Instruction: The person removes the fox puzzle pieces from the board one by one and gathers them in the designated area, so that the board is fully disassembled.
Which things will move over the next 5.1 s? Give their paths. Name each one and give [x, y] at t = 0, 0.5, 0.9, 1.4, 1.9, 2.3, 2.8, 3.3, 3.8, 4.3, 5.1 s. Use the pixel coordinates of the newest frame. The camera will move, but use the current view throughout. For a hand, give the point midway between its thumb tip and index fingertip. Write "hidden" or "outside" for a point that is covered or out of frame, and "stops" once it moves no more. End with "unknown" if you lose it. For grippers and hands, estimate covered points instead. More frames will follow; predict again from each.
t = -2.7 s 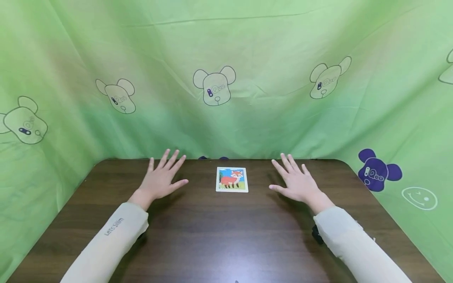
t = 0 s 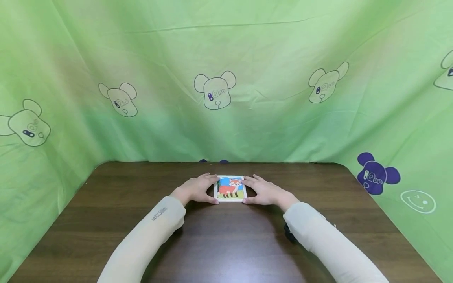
wooden fox puzzle board: [231, 189] [231, 194] [230, 202] [229, 210] [229, 219] [228, 226] [228, 233] stops
blue and green corner puzzle piece: [222, 181] [222, 181] [222, 181] [222, 181] [222, 181] [222, 181] [222, 181] [222, 181] [222, 181] [218, 221] [217, 220]
left hand: [232, 189] [232, 195] [230, 201] [228, 211] [227, 219] [225, 226] [225, 235] [224, 235] [223, 229] stops
right hand: [254, 190] [255, 197] [257, 204] [256, 213] [256, 221] [256, 228] [256, 235] [257, 232] [239, 222] [230, 224] [230, 221]

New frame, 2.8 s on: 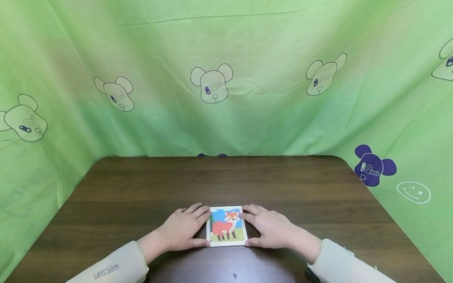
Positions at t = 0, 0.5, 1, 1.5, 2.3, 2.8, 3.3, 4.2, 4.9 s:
right hand: [254, 228] [254, 224] [237, 215] [228, 217] [228, 215] [229, 214] [230, 214] [226, 212] [231, 208]

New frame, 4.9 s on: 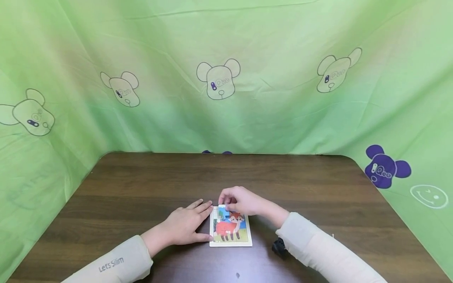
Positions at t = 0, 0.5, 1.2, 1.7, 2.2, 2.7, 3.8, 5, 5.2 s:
blue and green corner puzzle piece: [224, 211] [236, 205] [255, 208] stops
right hand: [235, 207] [248, 201] [267, 204] [270, 204] [268, 199] [248, 206] [238, 217] [239, 212] [241, 211]

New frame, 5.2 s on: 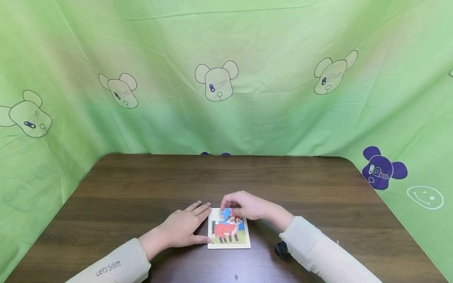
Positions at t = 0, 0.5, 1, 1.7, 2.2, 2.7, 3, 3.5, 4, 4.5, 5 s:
blue puzzle piece with fox ear: [227, 213] [235, 207] [248, 199] [274, 198] [275, 204] [273, 208] stops
right hand: [239, 212] [246, 203] [260, 196] [285, 196] [285, 201] [283, 205] [284, 204] [281, 201] [262, 206] [248, 214] [249, 220]

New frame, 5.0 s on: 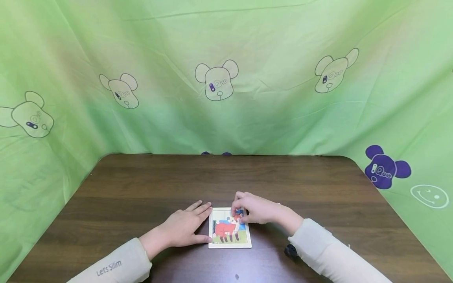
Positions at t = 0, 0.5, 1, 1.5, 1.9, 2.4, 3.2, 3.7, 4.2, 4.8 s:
fox face corner puzzle piece: [239, 215] [239, 215] [239, 215] [238, 214] [238, 214] [242, 212] [258, 207] [276, 204] [293, 204] [299, 208]
right hand: [250, 220] [250, 221] [249, 220] [247, 212] [247, 212] [251, 210] [268, 204] [286, 201] [302, 200] [307, 205]

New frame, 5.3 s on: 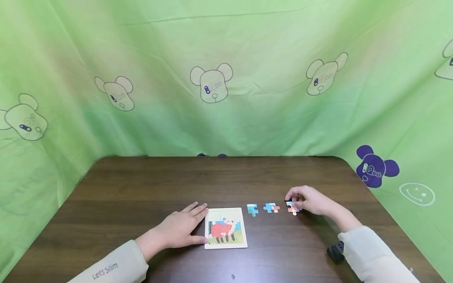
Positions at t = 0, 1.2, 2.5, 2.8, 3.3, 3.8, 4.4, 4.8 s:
right hand: [301, 204] [280, 197] [231, 220] [230, 223] [230, 224] [230, 223] [230, 224] [231, 220]

